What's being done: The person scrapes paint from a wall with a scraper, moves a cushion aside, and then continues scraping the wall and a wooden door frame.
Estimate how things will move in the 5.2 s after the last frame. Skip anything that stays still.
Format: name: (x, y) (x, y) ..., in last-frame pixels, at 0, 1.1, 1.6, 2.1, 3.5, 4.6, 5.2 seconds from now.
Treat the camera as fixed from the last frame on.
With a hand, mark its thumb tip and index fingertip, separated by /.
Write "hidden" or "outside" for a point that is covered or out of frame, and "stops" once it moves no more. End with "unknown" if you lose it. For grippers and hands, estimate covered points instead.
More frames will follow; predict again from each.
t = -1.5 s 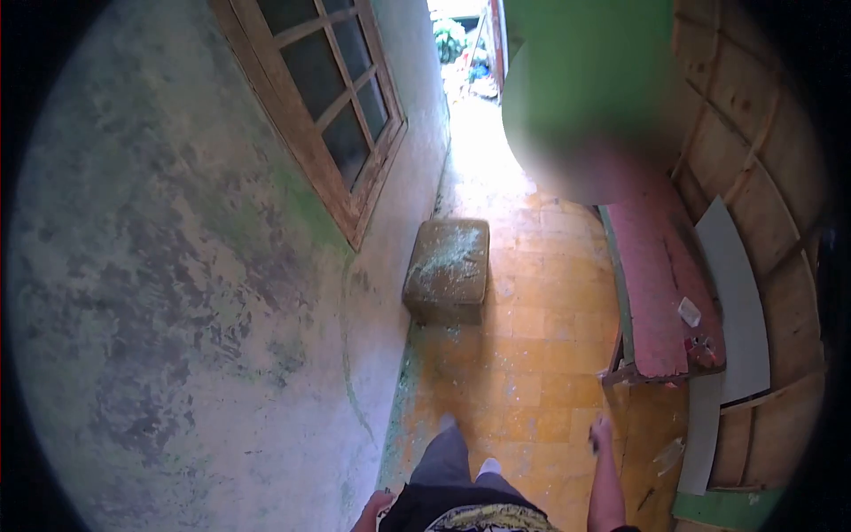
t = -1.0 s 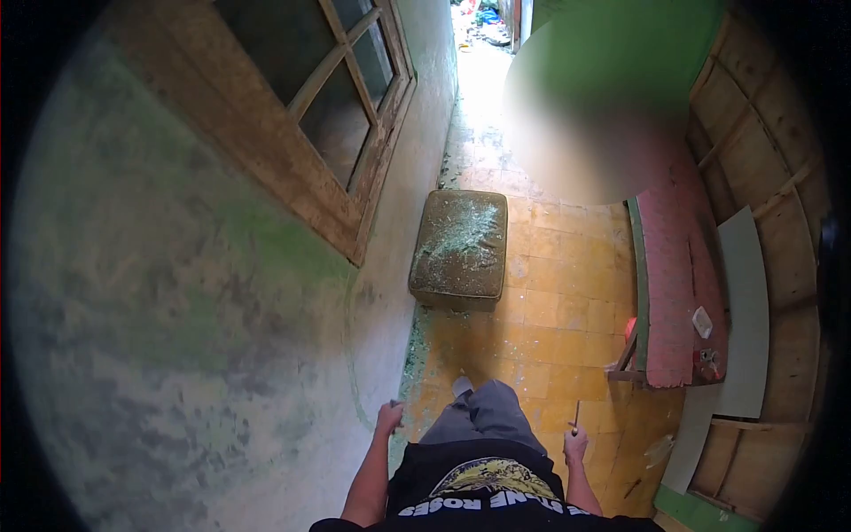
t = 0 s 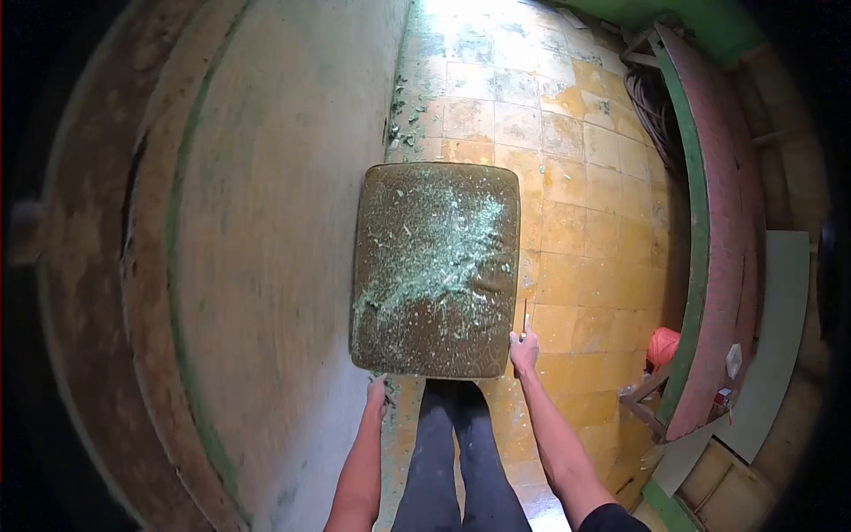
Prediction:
olive cushioned stool: (436, 269) (419, 258) (393, 200) stops
metal paint scraper: (524, 327) (513, 282) (519, 296) hidden outside hidden hidden
cigarette: (382, 383) (384, 357) hidden hidden hidden hidden hidden
left hand: (385, 374)/(388, 381) (383, 342)/(388, 347) (408, 361)/(407, 361) (433, 387)/(428, 373) (580, 400)/(564, 409) unknown
right hand: (512, 335)/(523, 324) (504, 278)/(512, 275) (515, 300)/(516, 294) (625, 370)/(621, 361) (605, 5)/(582, 7) (665, 16)/(645, 16) unknown

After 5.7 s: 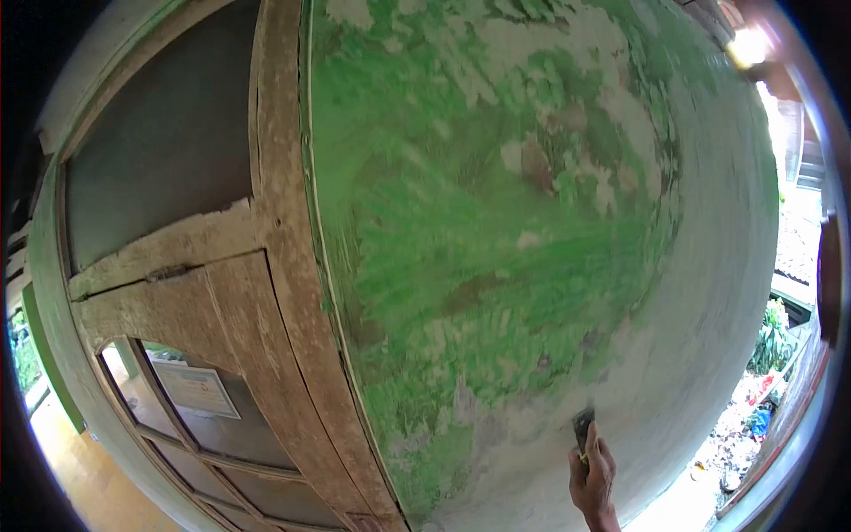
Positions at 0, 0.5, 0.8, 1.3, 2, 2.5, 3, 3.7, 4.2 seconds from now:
metal paint scraper: (585, 439) (551, 447) (450, 429) (396, 437) (406, 424) (406, 499) (403, 506) (400, 511) (397, 497)
cigarette: outside outside outside outside outside (364, 505) (373, 476) (380, 486) (374, 476)
left hand: outside/(375, 521) outside/(375, 517) (400, 527)/(392, 502) (393, 520)/(391, 494) (391, 519)/(395, 495) (388, 503)/(408, 486) (392, 461)/(418, 466) (398, 471)/(418, 482) (394, 462)/(402, 485)
right hand: (575, 457)/(594, 423) (559, 473)/(558, 415) (463, 452)/(439, 388) (415, 458)/(385, 391) (416, 461)/(396, 393) (417, 484)/(394, 490) (405, 480)/(390, 474) (397, 495)/(391, 477) (398, 489)/(400, 467)

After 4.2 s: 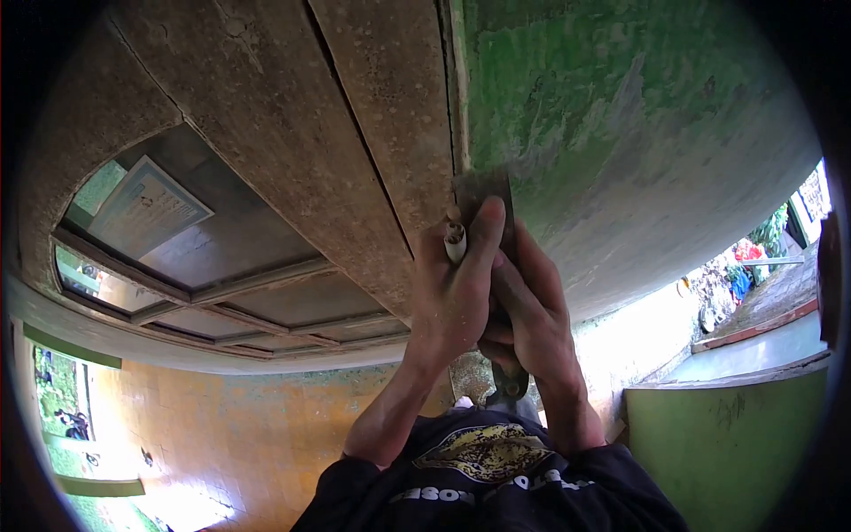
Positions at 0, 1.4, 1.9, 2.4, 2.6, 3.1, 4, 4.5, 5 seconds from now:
metal paint scraper: (496, 273) (502, 266) (497, 275) (498, 285) (496, 273) (500, 282) (495, 284) (497, 279) (501, 290)
cigarette: (455, 241) (460, 221) (461, 238) (460, 241) (455, 219) (457, 244) (453, 235) (455, 220) (464, 236)
left hand: (489, 209)/(499, 248) (499, 203)/(505, 236) (498, 207)/(502, 249) (498, 207)/(502, 248) (495, 191)/(502, 230) (493, 206)/(510, 250) (496, 206)/(506, 233) (498, 200)/(507, 225) (499, 193)/(505, 240)
right hand: (498, 258)/(485, 218) (500, 250)/(486, 223) (500, 258)/(485, 229) (495, 257)/(480, 224) (493, 244)/(477, 209) (496, 255)/(478, 224) (493, 257)/(475, 236) (497, 254)/(480, 230) (500, 255)/(483, 239)

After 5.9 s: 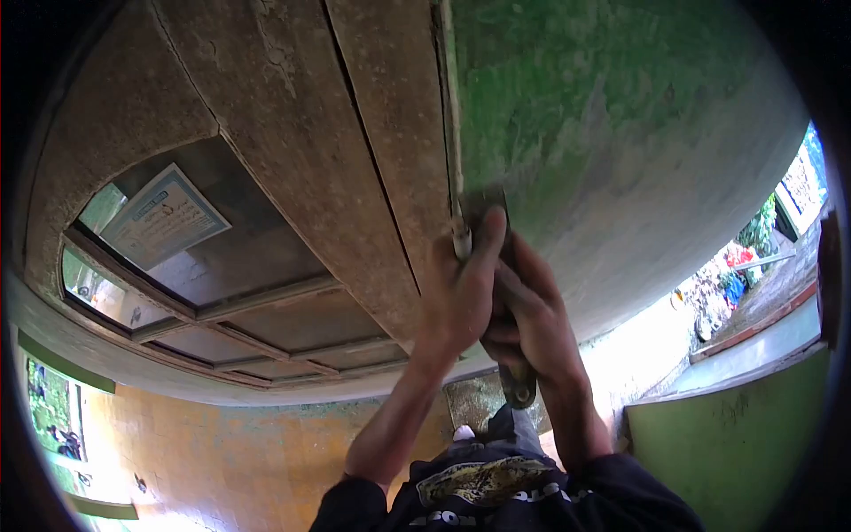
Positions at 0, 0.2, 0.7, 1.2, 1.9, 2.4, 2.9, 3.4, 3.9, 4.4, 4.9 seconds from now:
metal paint scraper: (500, 286) (504, 277) (500, 288) (497, 277) (490, 287) (495, 276) (503, 256) (507, 281) (525, 281) stops
cigarette: (461, 239) (463, 226) (465, 249) (462, 236) (451, 241) (454, 225) (461, 202) (453, 253) (488, 259) (486, 249) (484, 247)
left hand: (495, 200)/(502, 231) (501, 194)/(507, 215) (502, 210)/(507, 221) (493, 201)/(504, 236) (488, 215)/(494, 247) (489, 198)/(495, 225) (496, 184)/(503, 235) (491, 224)/(502, 264) (516, 221)/(542, 244) (516, 207)/(542, 254) (517, 200)/(536, 247)
right hand: (498, 250)/(477, 225) (501, 245)/(481, 219) (498, 260)/(488, 246) (495, 251)/(476, 230) (484, 263)/(467, 238) (490, 248)/(470, 218) (500, 238)/(479, 209) (505, 275)/(493, 227) (538, 329)/(542, 263) (530, 331)/(538, 262) (527, 325)/(539, 248)

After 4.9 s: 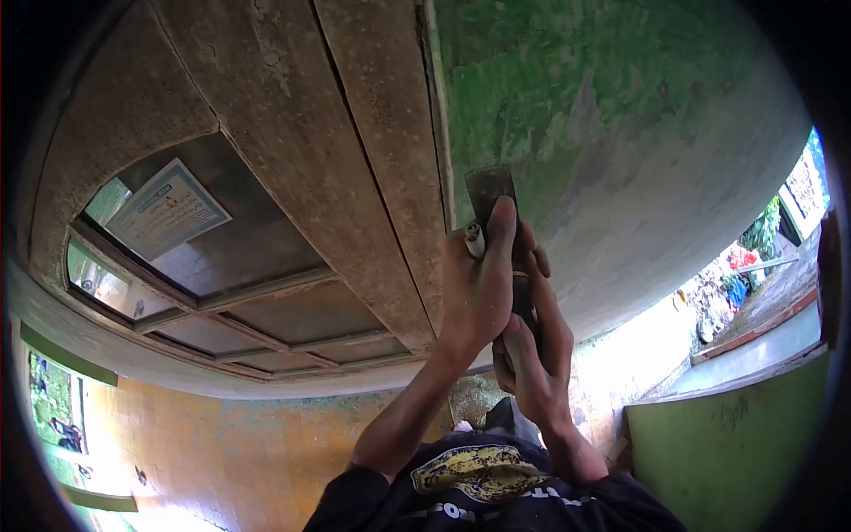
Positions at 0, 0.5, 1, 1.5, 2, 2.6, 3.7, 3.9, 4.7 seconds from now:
metal paint scraper: (513, 269) (513, 268) (512, 274) (492, 262) (490, 259) (487, 278) (503, 271) (502, 275) (506, 260)
cigarette: (475, 239) (470, 234) (473, 240) (447, 219) (448, 227) (446, 245) (459, 231) (460, 241) (460, 230)
left hand: (507, 193)/(526, 240) (508, 195)/(525, 241) (508, 205)/(522, 247) (487, 188)/(505, 232) (480, 189)/(505, 240) (485, 198)/(506, 249) (494, 192)/(517, 238) (497, 205)/(516, 251) (497, 190)/(518, 237)

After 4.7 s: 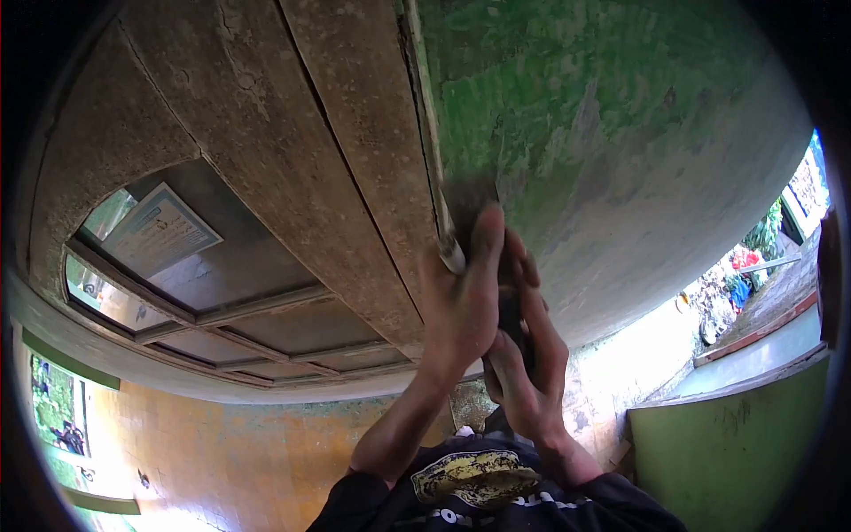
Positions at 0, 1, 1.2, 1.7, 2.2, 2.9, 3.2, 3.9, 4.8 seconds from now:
metal paint scraper: (501, 283) (492, 319) (496, 317) (497, 318) (514, 297) (506, 286) (507, 276) (501, 288) (514, 288)
cigarette: (452, 254) (452, 299) (460, 294) (459, 291) (469, 267) (463, 260) (454, 240) (453, 258) (460, 240)
left hand: (491, 212)/(514, 260) (485, 260)/(500, 294) (488, 257)/(504, 290) (494, 254)/(509, 289) (510, 223)/(525, 260) (499, 211)/(513, 251) (497, 195)/(518, 236) (479, 212)/(524, 243) (489, 197)/(532, 232)
right hand: (496, 339)/(506, 274) (492, 359)/(500, 299) (496, 360)/(504, 302) (501, 358)/(508, 295) (519, 346)/(520, 277) (509, 337)/(514, 268) (510, 333)/(517, 257) (522, 317)/(517, 249) (521, 332)/(519, 263)

